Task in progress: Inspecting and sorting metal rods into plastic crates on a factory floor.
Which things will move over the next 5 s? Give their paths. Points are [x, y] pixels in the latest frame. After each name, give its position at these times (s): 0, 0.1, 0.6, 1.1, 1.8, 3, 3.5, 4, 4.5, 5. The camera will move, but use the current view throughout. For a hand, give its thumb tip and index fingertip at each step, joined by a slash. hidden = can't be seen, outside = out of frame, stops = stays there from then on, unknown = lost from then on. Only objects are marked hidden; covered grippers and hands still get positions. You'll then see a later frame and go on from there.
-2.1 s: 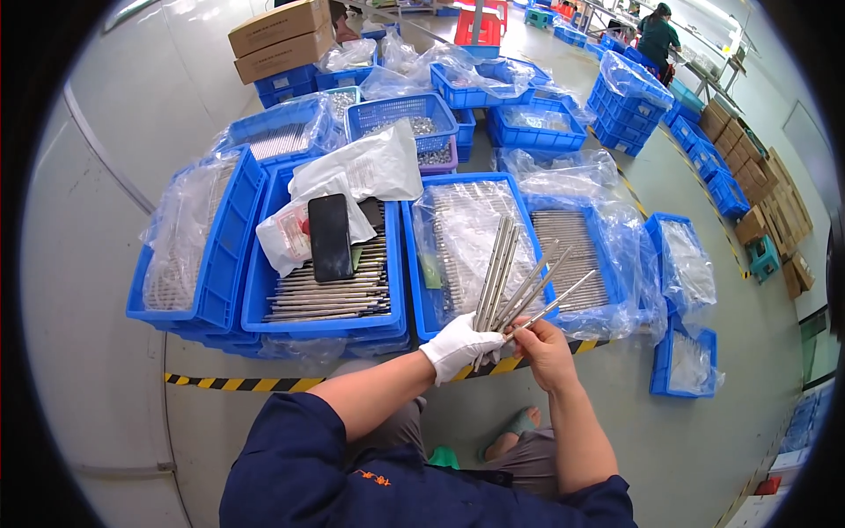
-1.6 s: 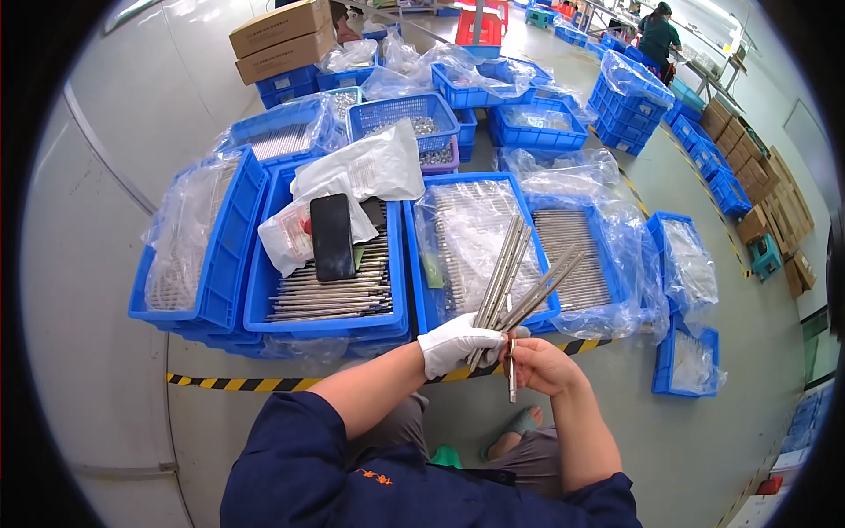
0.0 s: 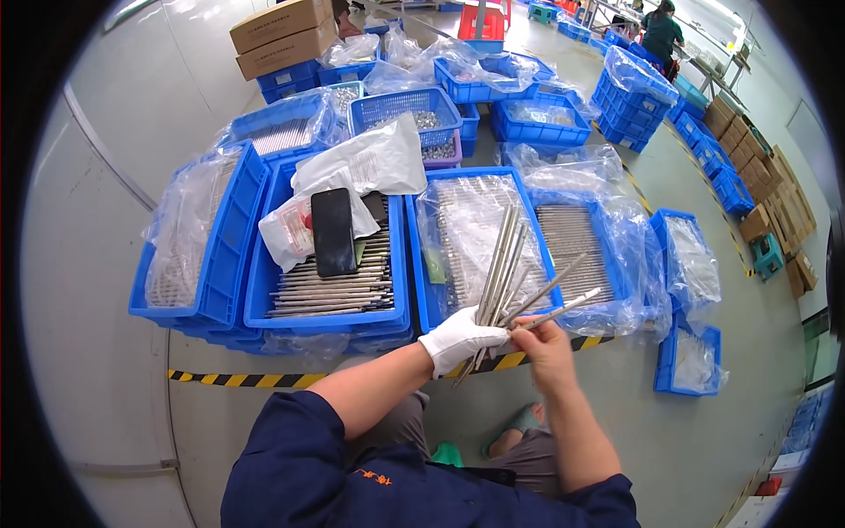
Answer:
bundle of steel rods: [496, 288] [487, 287] [483, 282] [469, 285] [498, 306] [479, 294] [493, 317] [506, 333] [497, 327] [483, 308]
left hand: [511, 335]/[513, 327] [506, 327]/[508, 322] [501, 327]/[505, 320] [486, 306]/[488, 297] [501, 347]/[502, 338] [496, 331]/[500, 316] [499, 350]/[504, 332] [507, 367]/[510, 357] [506, 352]/[510, 338] [501, 334]/[502, 315]
right hand: [515, 330]/[515, 320] [517, 322]/[516, 313] [546, 319]/[537, 320] [456, 431]/[448, 428] [589, 306]/[586, 298] [473, 373]/[465, 374] [569, 294]/[562, 296] [570, 307]/[564, 306] [528, 320]/[522, 319] [494, 343]/[485, 353]

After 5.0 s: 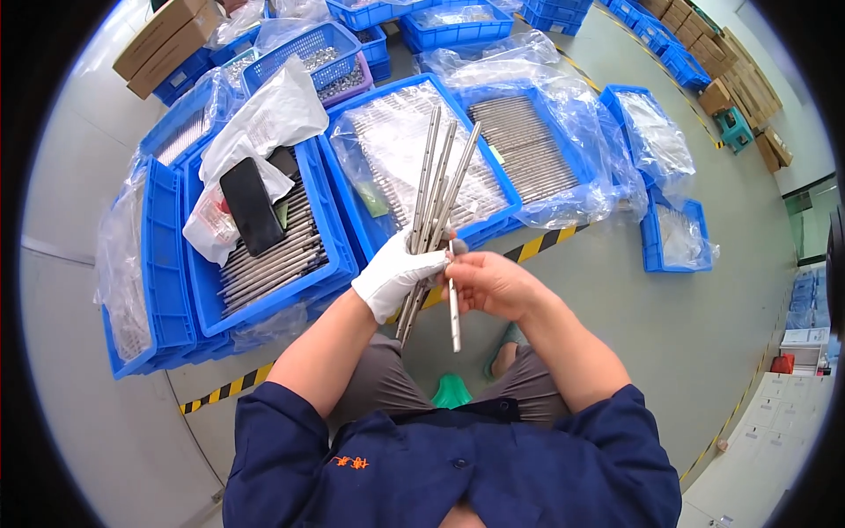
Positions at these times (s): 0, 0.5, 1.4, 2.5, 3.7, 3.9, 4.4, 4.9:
bundle of steel rods: [425, 231] [408, 213] [454, 251] [422, 244] [450, 272] [461, 280] [455, 275] [447, 276]
left hand: [453, 255]/[451, 232] [431, 234]/[432, 218] [473, 270]/[473, 271] [457, 254]/[459, 227] [473, 272]/[476, 288] [488, 287]/[481, 299] [479, 290]/[472, 298] [474, 284]/[469, 290]
right hand: [449, 267]/[443, 281] [455, 299]/[449, 301] [511, 214]/[504, 211] [458, 273]/[448, 280] [538, 192]/[528, 184] [547, 192]/[532, 180] [537, 207]/[524, 198] [479, 257]/[472, 248]

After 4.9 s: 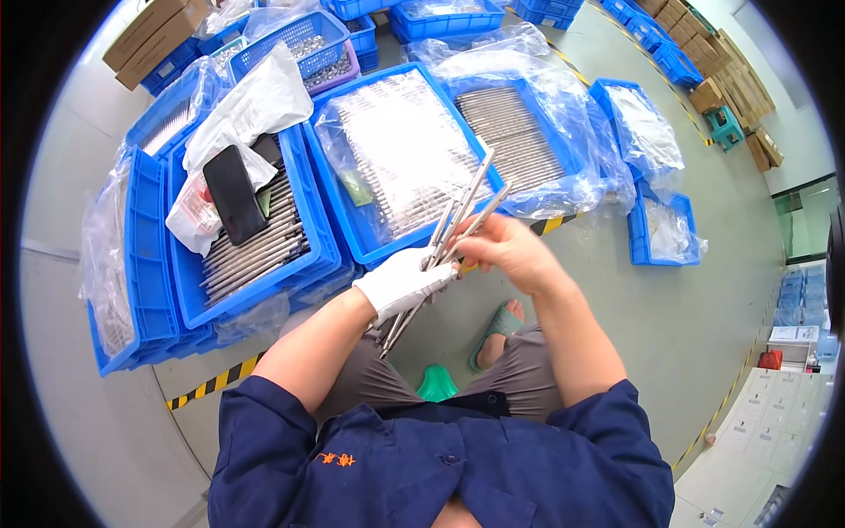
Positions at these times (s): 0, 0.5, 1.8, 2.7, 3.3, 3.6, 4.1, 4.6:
bundle of steel rods: [430, 264] [420, 262] [463, 292] [461, 278] [441, 272] [406, 243] [394, 228] [407, 234]
left hand: [458, 272]/[454, 278] [450, 246]/[452, 257] [470, 314]/[482, 304] [465, 299]/[476, 294] [463, 284]/[467, 273] [442, 249]/[435, 174] [426, 218]/[430, 204] [440, 220]/[436, 228]
right hand: [463, 244]/[456, 235] [484, 210]/[475, 209] [554, 176]/[532, 168] [558, 184]/[538, 176] [471, 228]/[465, 226] [534, 191]/[518, 193] [479, 220]/[460, 227] [439, 266]/[430, 276]

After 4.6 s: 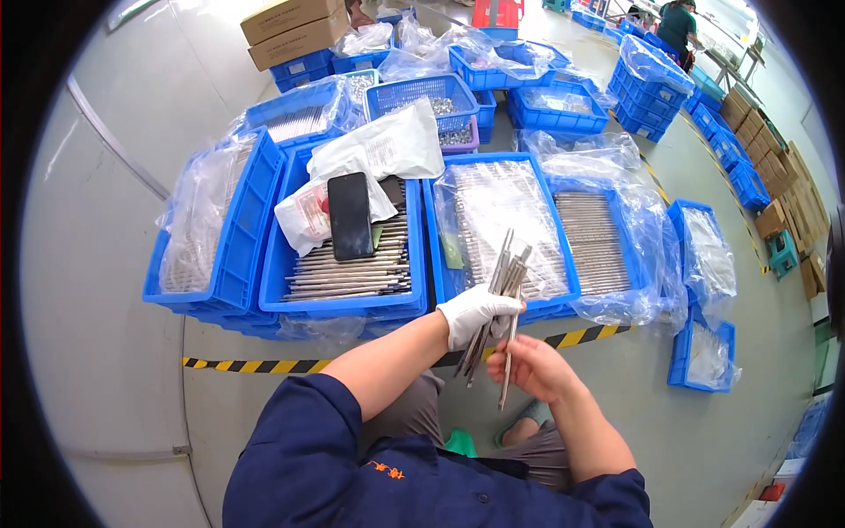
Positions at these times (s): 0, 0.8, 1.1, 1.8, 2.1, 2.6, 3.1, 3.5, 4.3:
bundle of steel rods: [494, 306] [489, 333] [511, 318] [465, 409] [413, 307] [285, 101] [310, 117] [321, 128] [325, 126]
left hand: [524, 303]/[518, 309] [511, 345]/[504, 322] [523, 379]/[523, 365] [458, 451]/[470, 441] [409, 384]/[418, 372] [292, 115]/[284, 124] [307, 134]/[302, 140] [326, 140]/[309, 140] [333, 129]/[335, 133]
right hand: [511, 341]/[499, 347] [538, 346]/[506, 328] [537, 359]/[509, 343] [470, 388]/[465, 401] [398, 314]/[390, 314] [404, 250]/[430, 224] [421, 269]/[433, 261] [422, 278]/[436, 271] [422, 280]/[434, 275]

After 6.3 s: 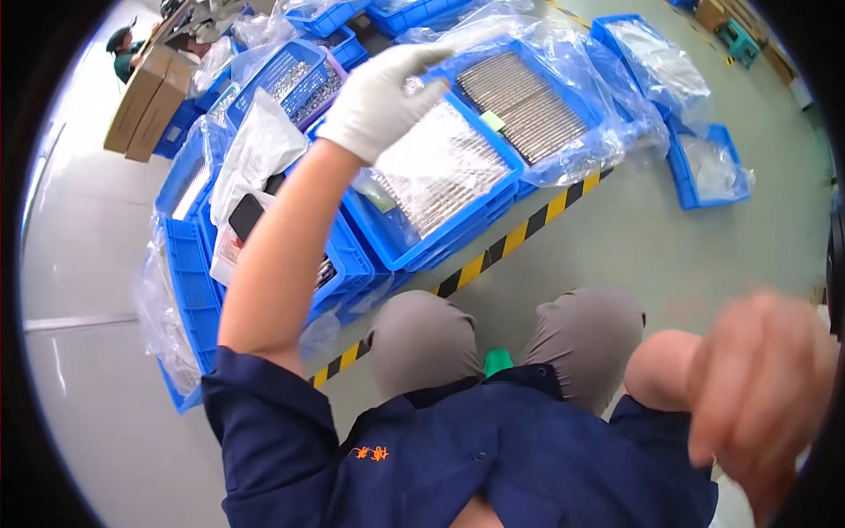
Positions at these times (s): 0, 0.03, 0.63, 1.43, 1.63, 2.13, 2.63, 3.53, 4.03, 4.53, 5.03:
bundle of steel rods: hidden hidden hidden [492, 101] [498, 105] [509, 110] [509, 95] [548, 282] [525, 259] [470, 199] [429, 193]
left hand: [443, 81]/[446, 54] [465, 92]/[468, 65] [498, 112]/[490, 96] [496, 120]/[477, 101] [507, 129]/[485, 109] [502, 116]/[499, 110] [497, 93]/[494, 95] [555, 323]/[550, 313] [448, 273]/[469, 280] [488, 255]/[493, 251] [460, 247]/[466, 258]
right hand: [652, 340]/[641, 332] [688, 394]/[683, 387] [653, 262]/[649, 259] [659, 217]/[651, 217] [656, 215]/[647, 213] [652, 212]/[642, 207] [652, 221]/[641, 215] [546, 242]/[519, 234] [507, 264]/[506, 262] [571, 156]/[543, 153] [562, 140]/[544, 122]

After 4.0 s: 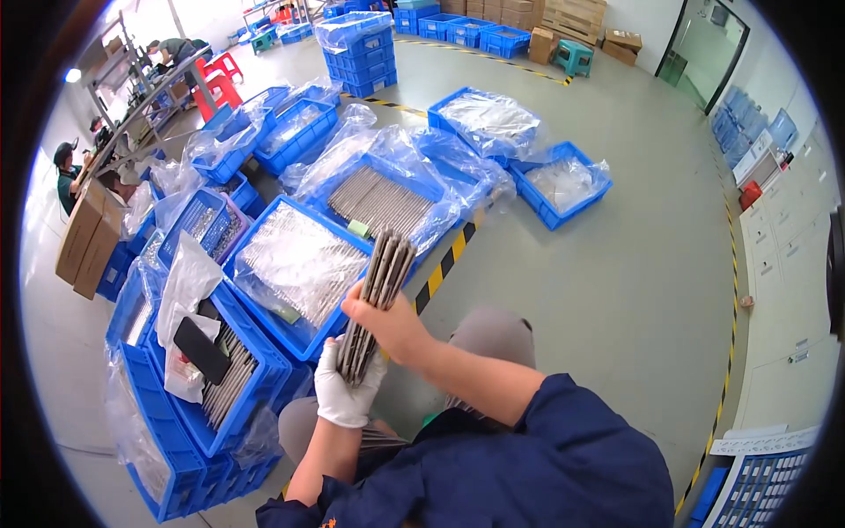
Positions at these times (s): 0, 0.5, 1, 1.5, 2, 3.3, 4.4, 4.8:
bundle of steel rods: [374, 306] [332, 281] [306, 287] [317, 295] [307, 291] stops
left hand: [332, 339]/[346, 339] [354, 316]/[362, 315] [336, 319]/[344, 326] [350, 329]/[354, 328] [333, 325]/[338, 320] [335, 316]/[349, 308] [342, 323]/[343, 316] [341, 325]/[345, 316]
right hand: [347, 306]/[349, 307] [389, 224]/[374, 231] [378, 215]/[364, 208] [373, 235]/[364, 222] [381, 252]/[369, 246] [357, 322]/[355, 330] [384, 238]/[378, 234] [382, 236]/[376, 234]

